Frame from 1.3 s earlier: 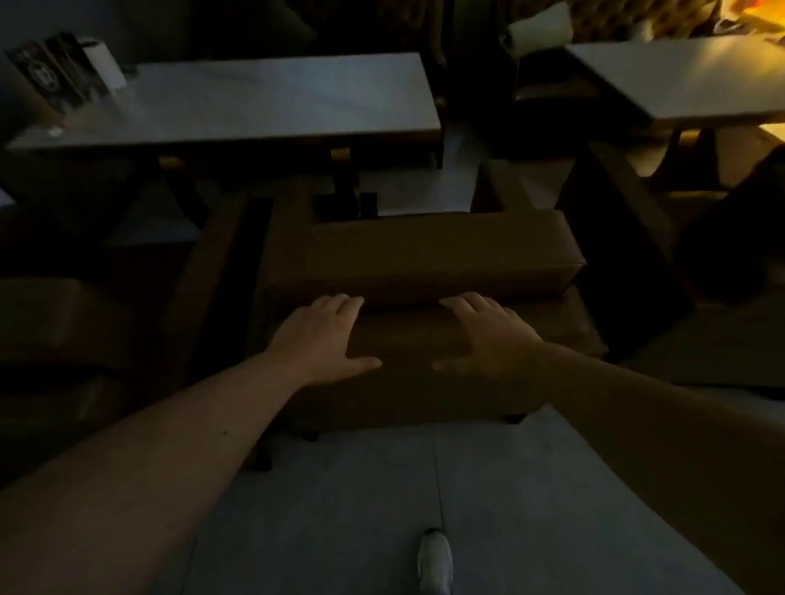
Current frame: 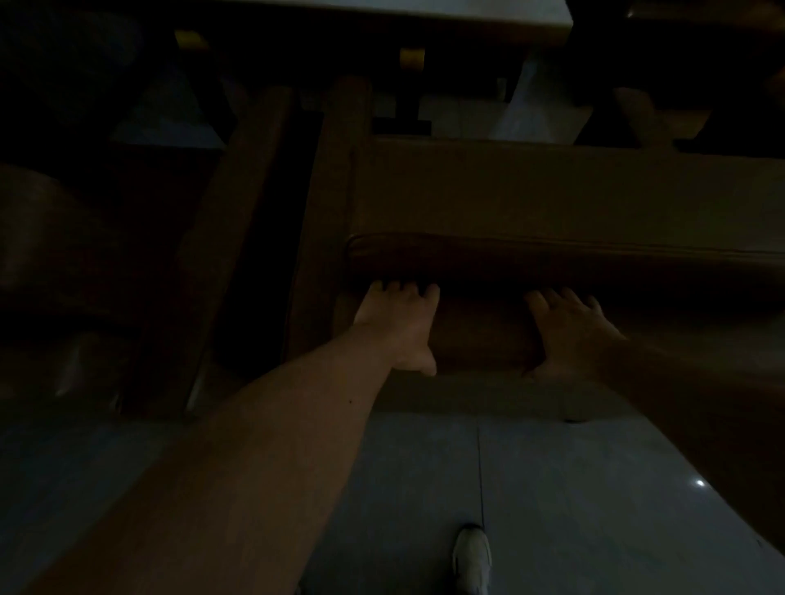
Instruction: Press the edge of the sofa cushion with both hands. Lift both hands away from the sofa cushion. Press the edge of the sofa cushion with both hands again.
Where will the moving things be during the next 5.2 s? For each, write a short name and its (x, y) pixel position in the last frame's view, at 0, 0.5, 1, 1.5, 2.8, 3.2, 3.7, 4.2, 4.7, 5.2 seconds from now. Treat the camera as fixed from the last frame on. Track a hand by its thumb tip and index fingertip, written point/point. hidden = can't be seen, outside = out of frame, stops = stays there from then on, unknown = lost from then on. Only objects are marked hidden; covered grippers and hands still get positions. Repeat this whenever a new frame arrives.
brown leather sofa chair: (552, 258) (528, 308) (518, 321) (503, 326) (442, 271) stops
left hand: (433, 372)/(433, 287) (386, 427)/(386, 335) (369, 440)/(372, 344) (343, 441)/(352, 342) unknown
right hand: (520, 379)/(521, 294) (475, 431)/(480, 337) (464, 449)/(467, 353) (444, 442)/(446, 355) unknown

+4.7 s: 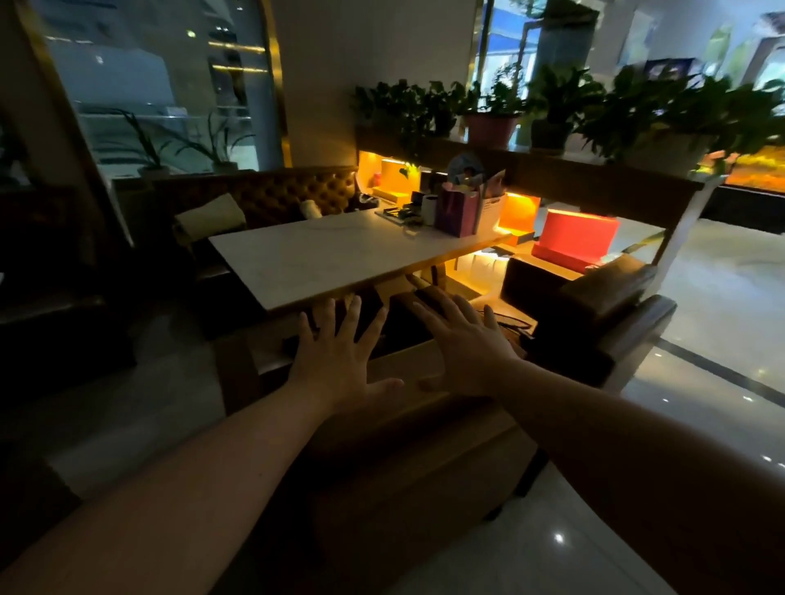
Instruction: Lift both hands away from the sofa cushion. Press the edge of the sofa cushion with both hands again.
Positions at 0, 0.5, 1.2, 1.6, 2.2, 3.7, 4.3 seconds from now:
brown leather sofa chair: (392, 442) (392, 442) (365, 425) (349, 423) (400, 420) (447, 426) (478, 409)
left hand: (403, 376)/(382, 302) (451, 415)/(418, 369) (435, 488)/(397, 442) (439, 487)/(399, 450) (499, 484)/(453, 448) (504, 492)/(460, 453) (520, 457)/(476, 434)
right hand: (413, 380)/(415, 297) (440, 443)/(424, 404) (479, 462)/(456, 414) (479, 459)/(453, 416) (529, 450)/(497, 409) (536, 457)/(501, 415) (536, 449)/(505, 408)

